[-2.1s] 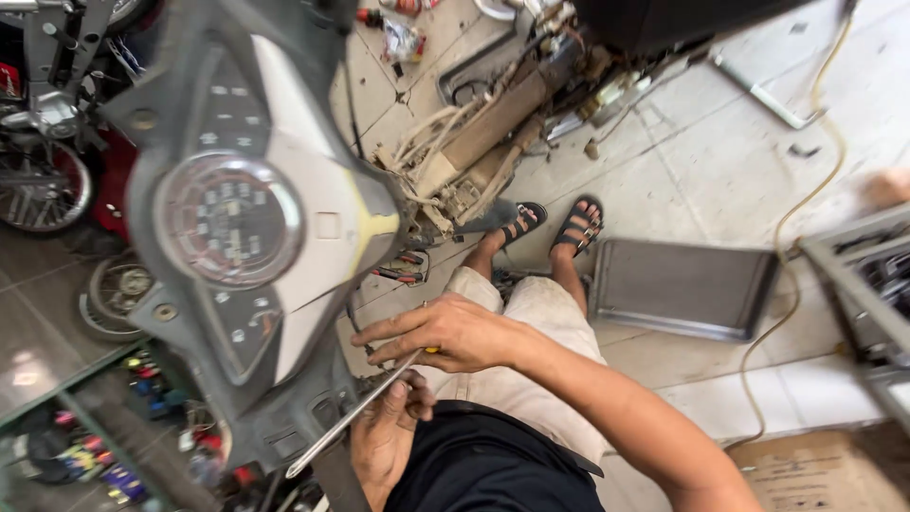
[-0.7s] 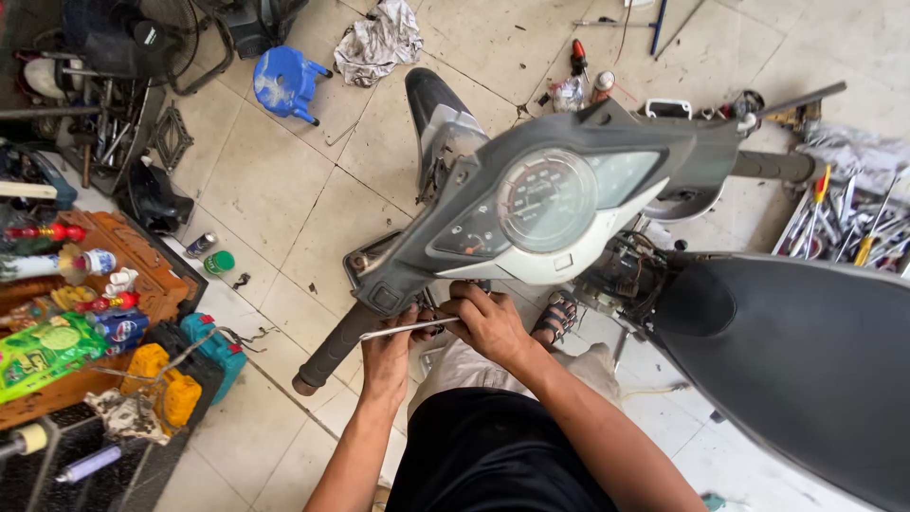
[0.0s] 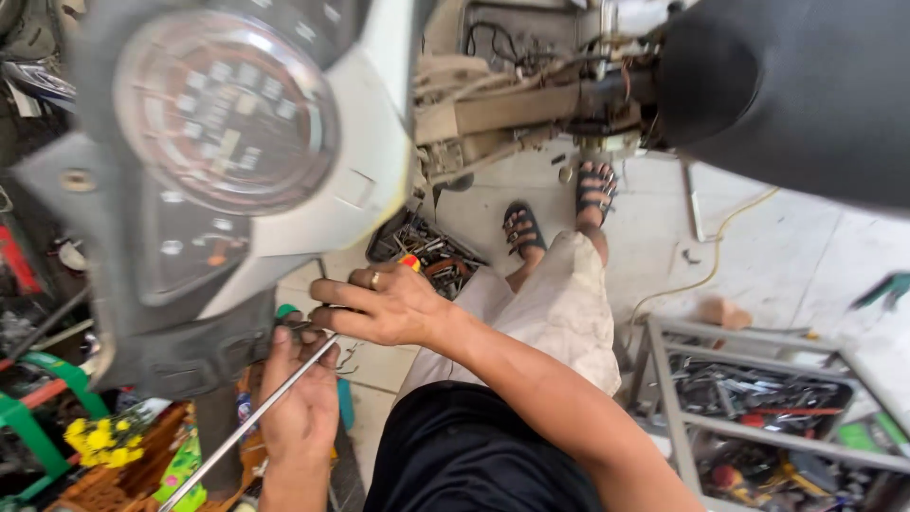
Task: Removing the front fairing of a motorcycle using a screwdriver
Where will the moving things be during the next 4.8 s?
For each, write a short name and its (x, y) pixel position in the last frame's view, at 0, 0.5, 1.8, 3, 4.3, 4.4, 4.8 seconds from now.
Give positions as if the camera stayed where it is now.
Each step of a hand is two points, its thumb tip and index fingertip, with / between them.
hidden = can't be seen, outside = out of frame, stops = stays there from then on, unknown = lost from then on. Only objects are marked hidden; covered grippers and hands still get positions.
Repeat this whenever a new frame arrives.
red and yellow screwdriver: (306, 367) (344, 332) (402, 319) (375, 280) (366, 253) (369, 254) (352, 274)
left hand: (281, 338)/(293, 325) (303, 330)/(318, 329) (323, 336)/(330, 319) (324, 344)/(337, 337) (290, 346)/(290, 312) (292, 346)/(295, 314) (288, 344)/(294, 343)
right hand: (327, 311)/(318, 309) (357, 300)/(342, 299) (352, 329)/(357, 300) (326, 294)/(328, 301) (288, 262)/(294, 280) (292, 271)/(295, 274) (271, 311)/(278, 303)

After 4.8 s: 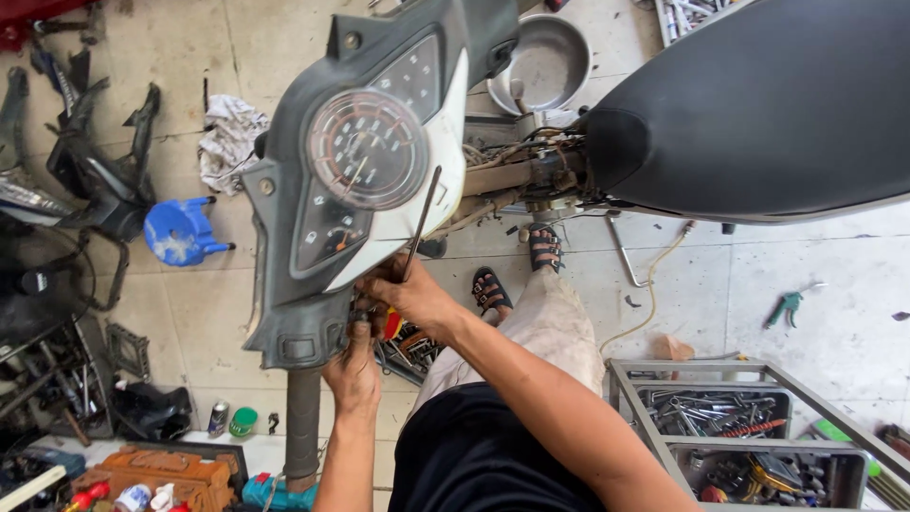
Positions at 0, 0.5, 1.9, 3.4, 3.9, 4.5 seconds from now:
red and yellow screwdriver: (411, 257) (402, 265) (426, 273) (448, 328) (441, 323) (489, 314)
motorcycle handlebar with speedometer cowl: (367, 149) (374, 145) (389, 149) (445, 126) (387, 133) (380, 145)
left hand: (361, 315)/(363, 316) (357, 287)/(371, 313) (345, 337)/(340, 310) (362, 336)/(368, 314) (364, 369)/(294, 339) (359, 346)/(301, 339)
right hand: (359, 284)/(360, 281) (345, 294)/(348, 290) (393, 276)/(387, 302) (395, 357)/(399, 337) (399, 358)/(400, 340) (447, 341)/(447, 335)

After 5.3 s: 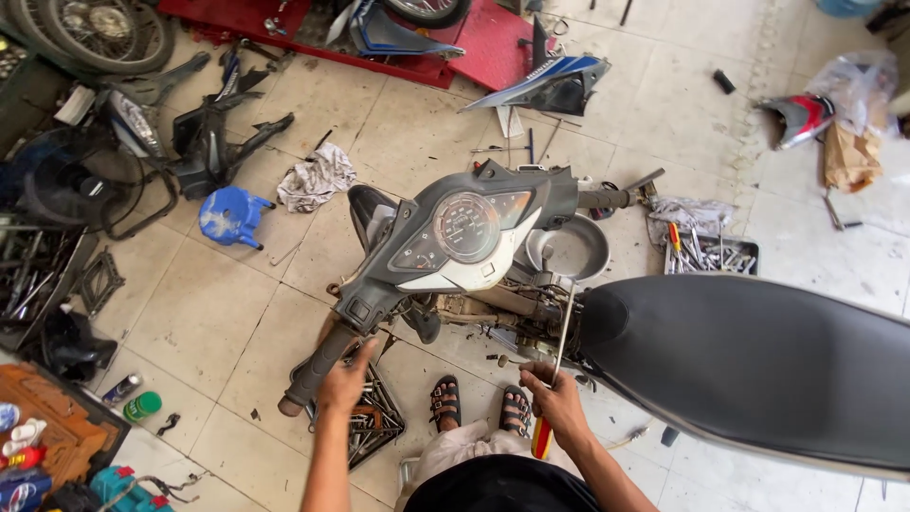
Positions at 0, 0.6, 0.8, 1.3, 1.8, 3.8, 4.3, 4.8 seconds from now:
red and yellow screwdriver: (557, 371) (568, 377) (562, 369) (583, 333) hidden (321, 243) (367, 210) (410, 237)
motorcycle handlebar with speedometer cowl: (466, 228) (477, 225) (488, 242) (514, 270) (514, 261) (542, 195) (542, 195) (537, 179)
left hand: (367, 347)/(352, 329) (377, 364)/(360, 345) (432, 406)/(419, 400) (494, 461)/(492, 435) (342, 409)/(341, 391) unknown
right hand: (523, 377)/(518, 375) (543, 387)/(533, 376) (538, 384)/(527, 373) (545, 342)/(544, 329) (477, 371)/(472, 352) (304, 241)/(326, 246) (352, 207)/(368, 214) (392, 227)/(404, 240)

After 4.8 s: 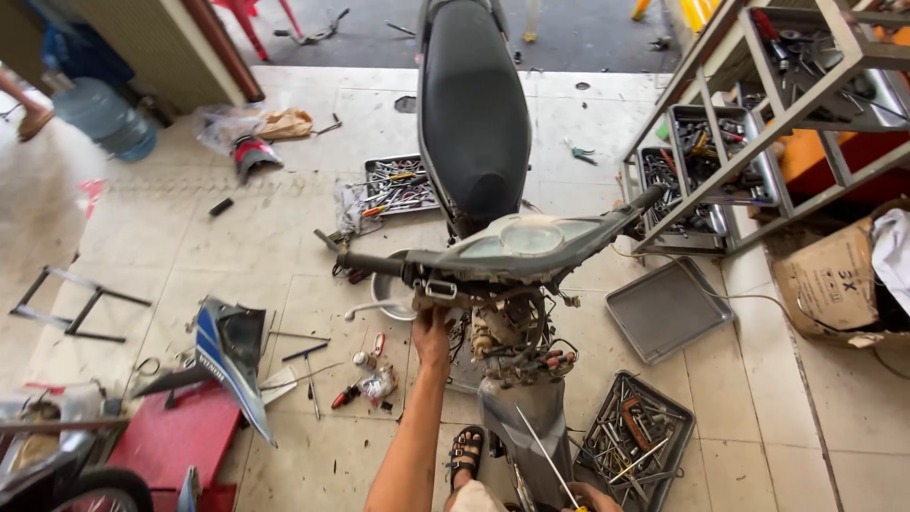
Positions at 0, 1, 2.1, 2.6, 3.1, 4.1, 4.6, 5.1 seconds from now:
red and yellow screwdriver: (557, 476) (514, 466) (501, 470) (501, 472) (498, 475) (492, 476) (494, 479) (491, 471)
motorcycle handlebar with speedometer cowl: (529, 242) (486, 224) stops
left hand: (442, 306)/(435, 293) (426, 311)/(404, 291) (417, 321)/(407, 309) (417, 316)/(408, 303) (426, 337)/(404, 305) (434, 323)/(420, 305) (428, 339)/(413, 319) (421, 341)/(423, 317)
right hand: (561, 507)/(561, 488) (503, 487)/(518, 470) (492, 491)/(503, 479) (490, 493)/(503, 479) (487, 497)/(502, 483) (482, 499)/(498, 485) (484, 501)/(498, 484) (482, 496)/(496, 474)

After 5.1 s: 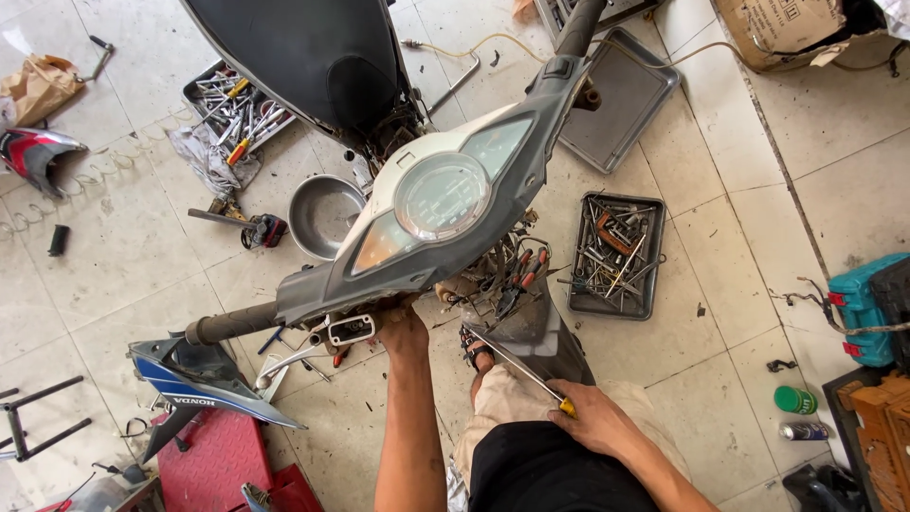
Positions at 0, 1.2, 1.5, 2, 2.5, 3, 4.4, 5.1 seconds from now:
red and yellow screwdriver: (545, 388) (589, 340) (585, 340) (592, 341) (597, 341) (596, 337) (600, 308) (632, 282)
motorcycle handlebar with speedometer cowl: (442, 198) (417, 200) (455, 178) stops
left hand: (394, 312)/(378, 287) (372, 270)/(373, 264) (401, 278)/(407, 276) (454, 304)/(451, 281) (453, 295)/(437, 275) (464, 295)/(463, 290) (505, 290)/(497, 294) (515, 291)/(504, 285)
right hand: (552, 416)/(549, 385) (571, 348)/(572, 352) (570, 338)/(566, 339) (576, 342)/(573, 344) (581, 346)/(579, 346) (581, 342)/(577, 342) (586, 312)/(579, 309) (616, 289)/(613, 285)

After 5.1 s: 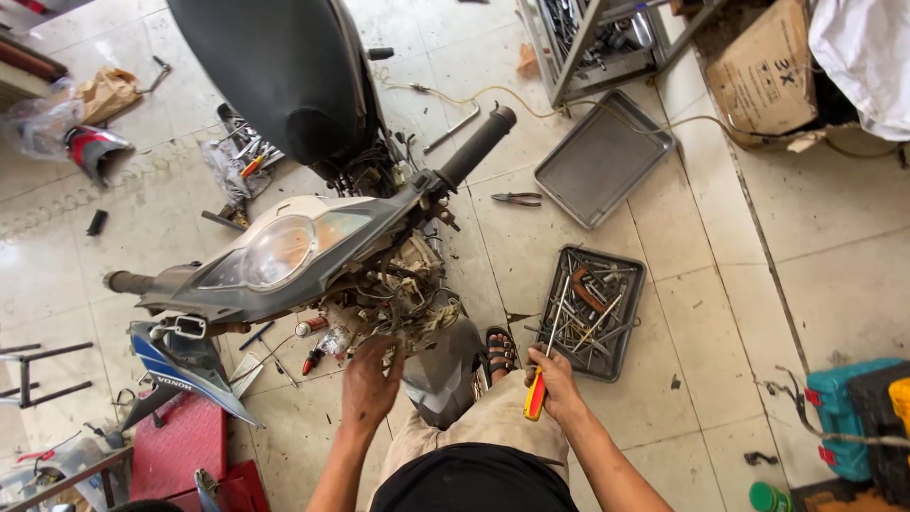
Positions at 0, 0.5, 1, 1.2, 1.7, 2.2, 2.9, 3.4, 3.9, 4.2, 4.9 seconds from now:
red and yellow screwdriver: (549, 348) (511, 313) (436, 272) (455, 245) (456, 216) (467, 211) (456, 218) (468, 231) (480, 229) (463, 229) (466, 248)
motorcycle handlebar with speedometer cowl: (280, 253) (271, 283) (288, 258) (283, 255) (290, 251) (282, 251) (286, 254) (297, 263) (314, 256) (374, 258) (440, 252)
left hand: (401, 350)/(396, 342) (220, 318)/(193, 301) (201, 289)/(209, 282) (195, 289)/(208, 278) (197, 291)/(209, 277) (191, 292)/(202, 277) (188, 290)/(202, 274) (201, 291)/(215, 275) (203, 284)/(221, 268) (188, 271)/(197, 257) (382, 296)/(379, 251)
right hand: (532, 353)/(531, 349) (487, 329)/(491, 317) (415, 257)/(419, 251) (439, 227)/(432, 223) (429, 202)/(438, 201) (432, 204)/(444, 197) (433, 209)/(442, 207) (445, 225)/(461, 222) (451, 232)/(455, 213) (438, 243)/(431, 218) (434, 272)/(433, 245)

